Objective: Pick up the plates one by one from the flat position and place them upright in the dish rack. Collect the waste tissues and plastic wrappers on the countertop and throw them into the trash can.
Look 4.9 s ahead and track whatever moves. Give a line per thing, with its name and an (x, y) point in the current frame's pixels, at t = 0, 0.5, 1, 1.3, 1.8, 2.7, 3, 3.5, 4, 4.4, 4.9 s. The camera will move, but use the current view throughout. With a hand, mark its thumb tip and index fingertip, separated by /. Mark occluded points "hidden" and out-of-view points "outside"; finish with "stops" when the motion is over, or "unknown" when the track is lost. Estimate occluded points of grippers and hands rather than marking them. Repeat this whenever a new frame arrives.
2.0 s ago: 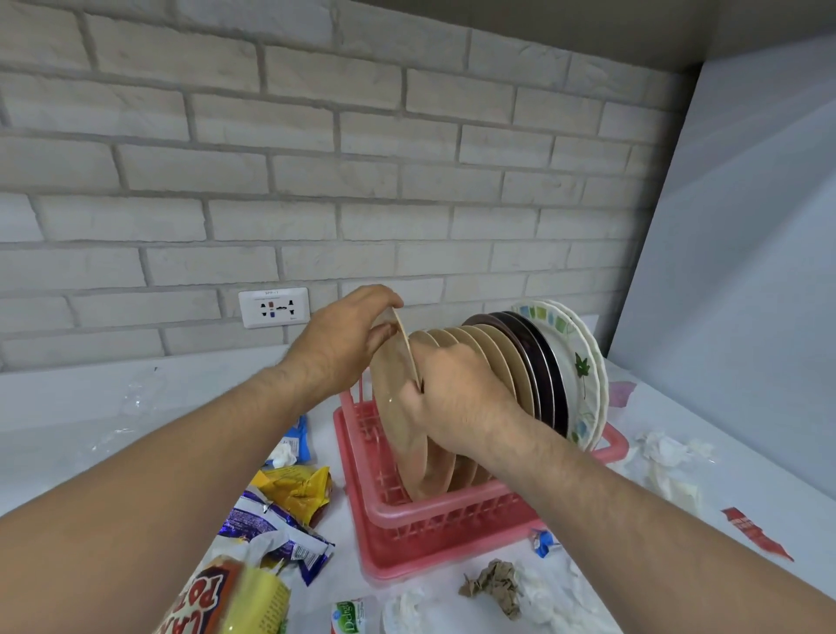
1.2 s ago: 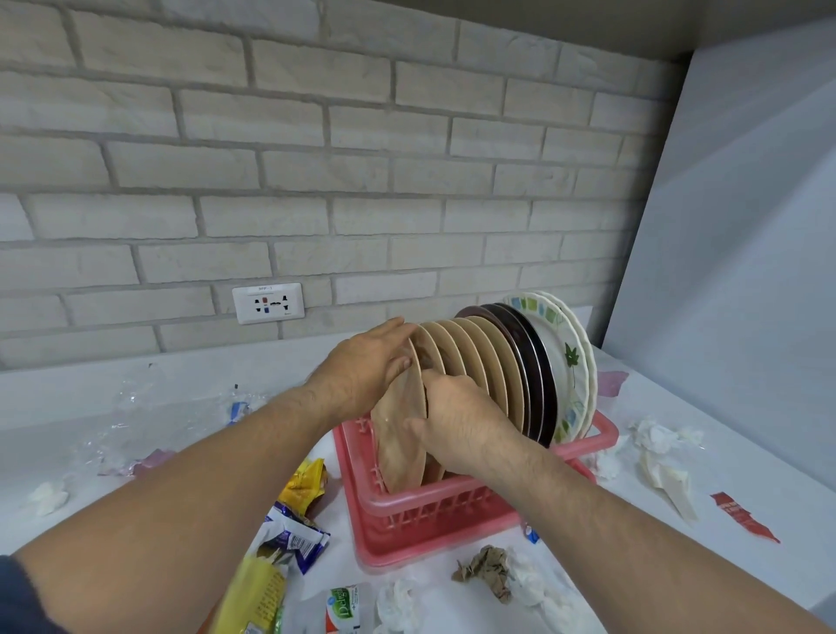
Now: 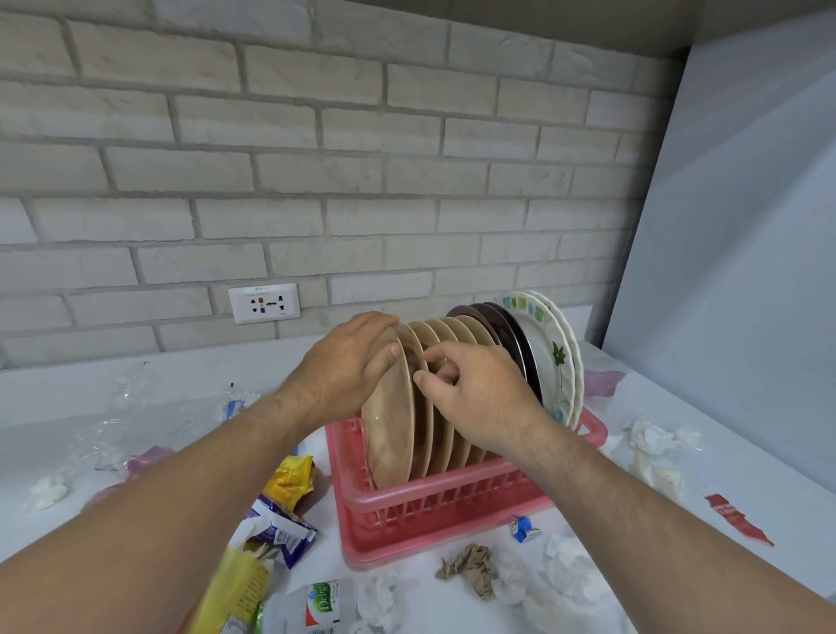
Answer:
tan plate: (389, 418) (393, 385) stops
pink plastic wrapper: (602, 382) (602, 382) (602, 382) (602, 382) (602, 382) (602, 382) (602, 382) (602, 382) (602, 382) (608, 377) (581, 377)
left hand: (397, 342)/(398, 313) (452, 366)/(442, 365) (559, 423)/(533, 418) (632, 486)/(599, 455) (749, 496)/(706, 477) (726, 432)/(694, 411) (703, 409)/(677, 396) (687, 406)/(669, 393) (653, 386)/(648, 377) (608, 365)/(600, 370) (600, 366)/(593, 367)
right hand: (418, 366)/(416, 349) (481, 377)/(475, 371) (620, 441)/(599, 415) (687, 504)/(663, 494) (770, 532)/(732, 501) (771, 460)/(745, 448) (741, 433)/(725, 431) (690, 431)/(688, 432) (682, 393)/(679, 385) (611, 394)/(585, 361) (584, 374)/(563, 376)

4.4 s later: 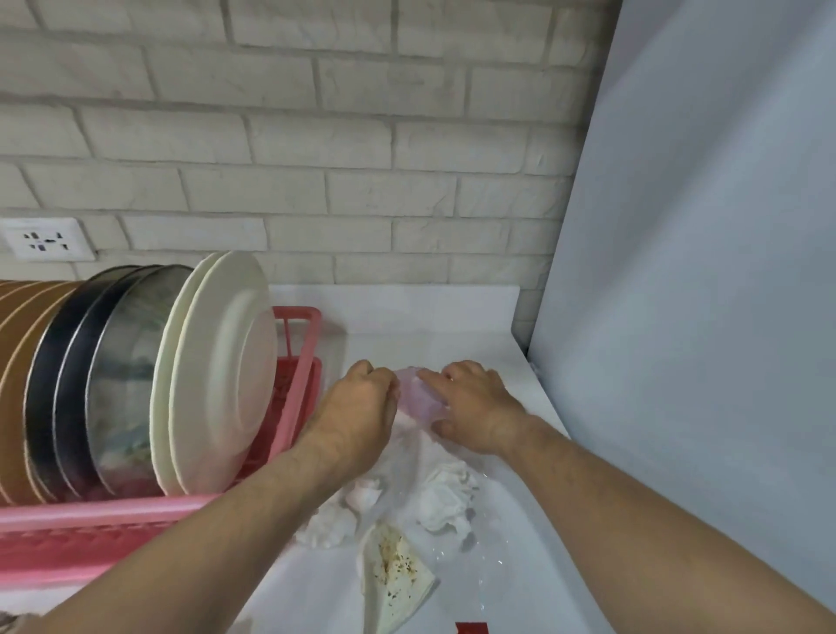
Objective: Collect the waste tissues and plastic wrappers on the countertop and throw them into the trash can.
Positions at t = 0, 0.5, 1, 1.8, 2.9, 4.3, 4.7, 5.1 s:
pink plastic wrapper: (418, 396) (390, 387) (460, 308) (530, 362) (511, 478) (487, 579) (504, 585) outside
small white tissue wad: (463, 409) (463, 409) (463, 409) (469, 406) (386, 427) outside (418, 632) outside
left hand: (390, 381)/(394, 385) (365, 381)/(373, 379) (387, 371)/(391, 358) (471, 413)/(451, 402) (384, 438)/(388, 447) outside (433, 631)/(425, 633) outside
right hand: (436, 419)/(420, 365) (414, 382)/(393, 380) (435, 312)/(472, 319) (510, 366)/(519, 328) (527, 486)/(516, 458) (466, 589)/(476, 599) (499, 602)/(465, 569) outside

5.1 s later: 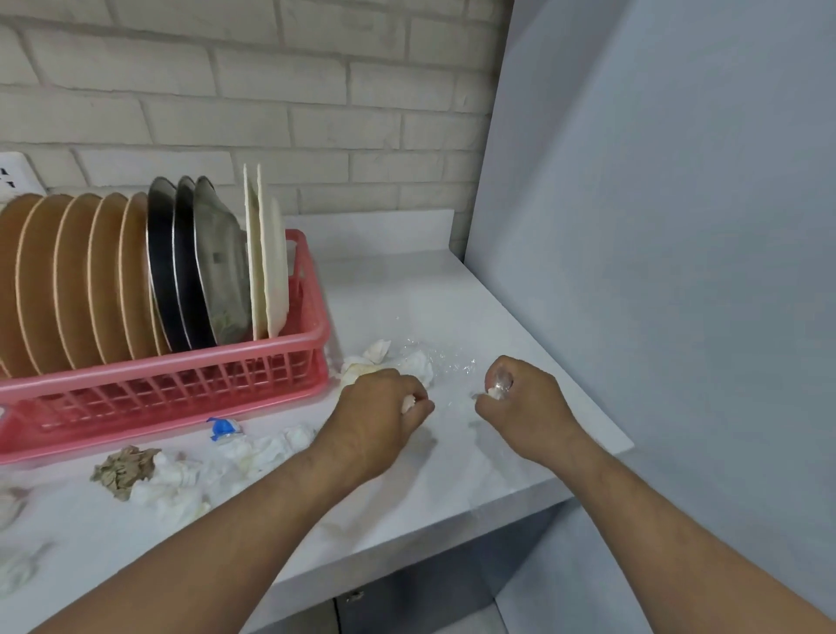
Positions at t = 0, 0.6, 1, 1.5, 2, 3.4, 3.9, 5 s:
pink plastic wrapper: (502, 384) (491, 517) outside outside outside outside outside hidden
small white tissue wad: (409, 403) (417, 537) outside outside outside hidden outside hidden
left hand: (433, 395)/(428, 399) (466, 527)/(454, 542) outside outside outside outside outside (379, 383)/(379, 386)
right hand: (479, 395)/(489, 396) (498, 462)/(502, 476) outside outside outside outside outside (441, 393)/(436, 384)

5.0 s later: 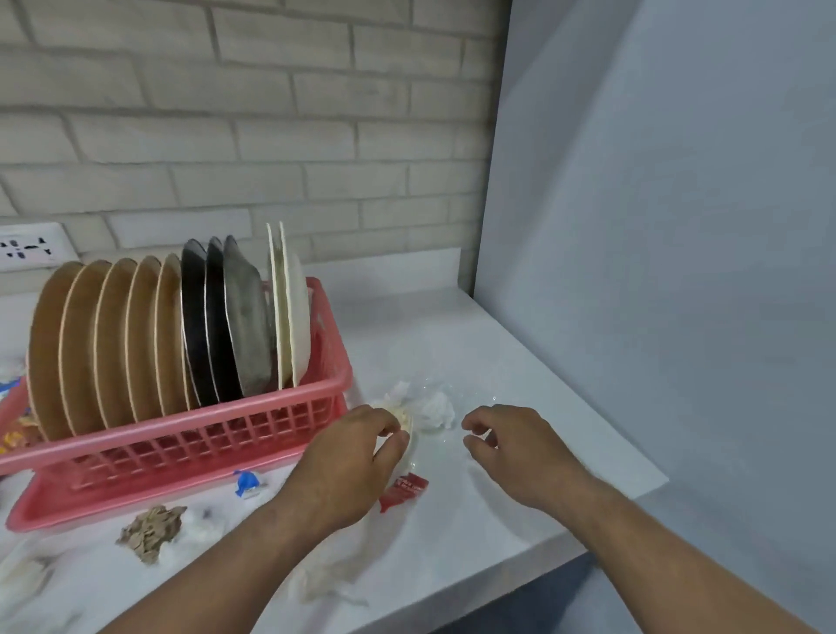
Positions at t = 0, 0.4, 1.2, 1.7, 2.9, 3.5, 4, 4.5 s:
stained folded napkin: (402, 425) (402, 425) (402, 425) (402, 425) (425, 437) (369, 529) outside outside
clear wrapper with red label: (402, 490) (402, 490) (402, 490) (438, 443) (489, 424) (426, 499) outside outside
crumpled white tissue ball: (435, 410) (426, 407) (460, 402) hidden hidden hidden hidden hidden
left hand: (406, 425)/(405, 428) (412, 383)/(409, 376) (406, 358)/(418, 355) (407, 386)/(403, 388) (430, 445)/(412, 416) (391, 539)/(386, 479) outside outside
right hand: (467, 432)/(460, 423) (426, 414)/(419, 387) (458, 403)/(448, 386) (469, 415)/(471, 422) (499, 416)/(477, 398) (427, 461)/(453, 499) outside outside

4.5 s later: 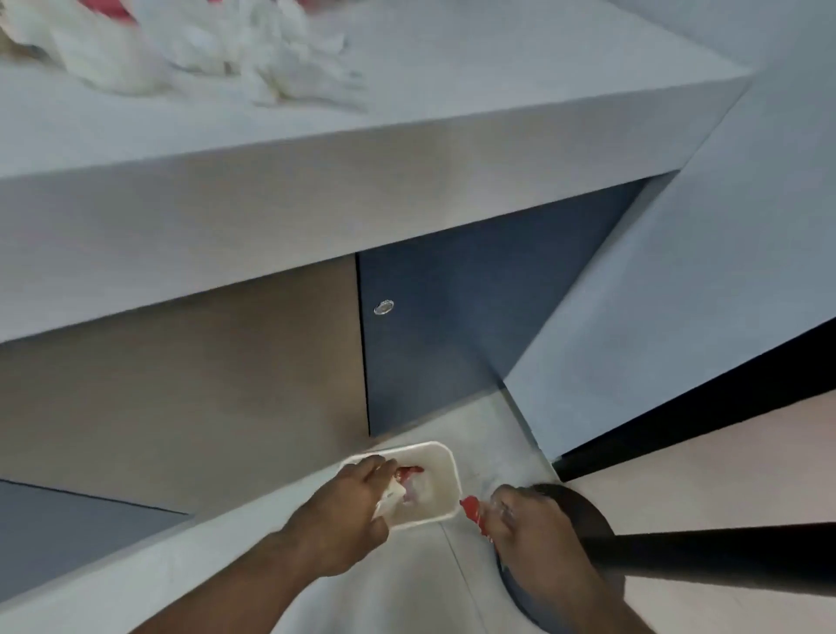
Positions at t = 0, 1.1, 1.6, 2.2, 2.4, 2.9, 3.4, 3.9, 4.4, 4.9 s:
clear wrapper with red label: (473, 511) (402, 471) (382, 515) stops
small white tissue piece: outside outside outside outside outside outside outside (401, 4) outside (310, 6)
left hand: (385, 515)/(398, 455) (379, 469)/(376, 457) (386, 451)/(386, 441) (292, 169)/(327, 178) outside outside outside (313, 7)/(296, 2) outside outside
right hand: (470, 496)/(503, 527) (387, 485)/(400, 461) (436, 451)/(429, 447) (471, 218)/(468, 222) outside/(452, 43) outside outside outside outside outside/(318, 37)

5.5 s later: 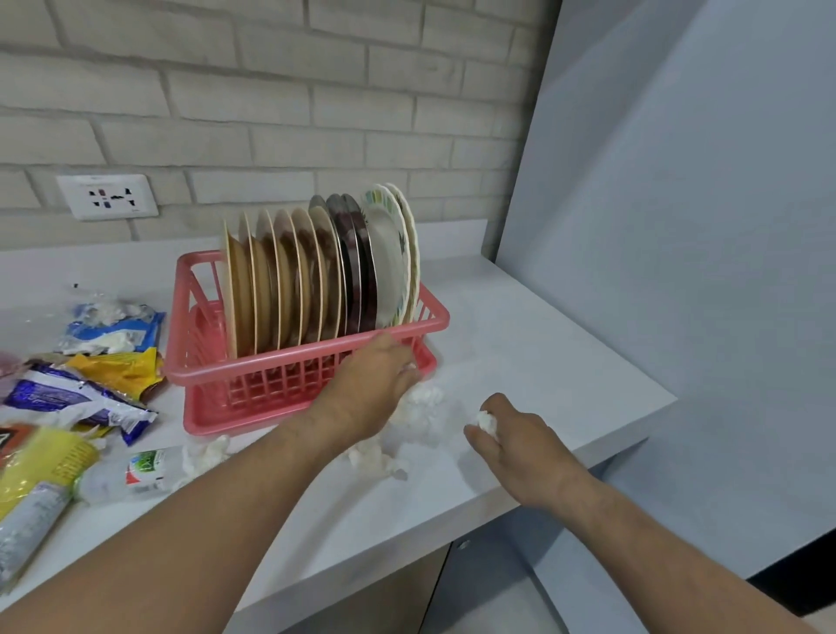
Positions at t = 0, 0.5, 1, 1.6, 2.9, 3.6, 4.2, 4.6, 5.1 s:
small white tissue piece: (486, 422) (507, 466) (601, 582) outside hidden hidden hidden hidden hidden
twisted white tissue scrap: hidden (511, 516) (609, 629) hidden hidden hidden hidden hidden hidden
crumpled white tissue: (415, 408) (438, 428) (506, 561) hidden outside outside outside outside hidden
left hand: (418, 362)/(412, 369) (444, 387)/(432, 416) (529, 569)/(534, 538) outside (489, 633)/(480, 610) (496, 542)/(481, 516) (407, 497)/(395, 470) (379, 421)/(380, 403) (378, 400)/(382, 378)
right hand: (469, 421)/(480, 420) (500, 468)/(484, 474) (578, 580)/(579, 592) outside outside/(499, 617) (520, 526)/(507, 503) (454, 493)/(450, 462) (428, 434)/(422, 399) (422, 415)/(417, 403)

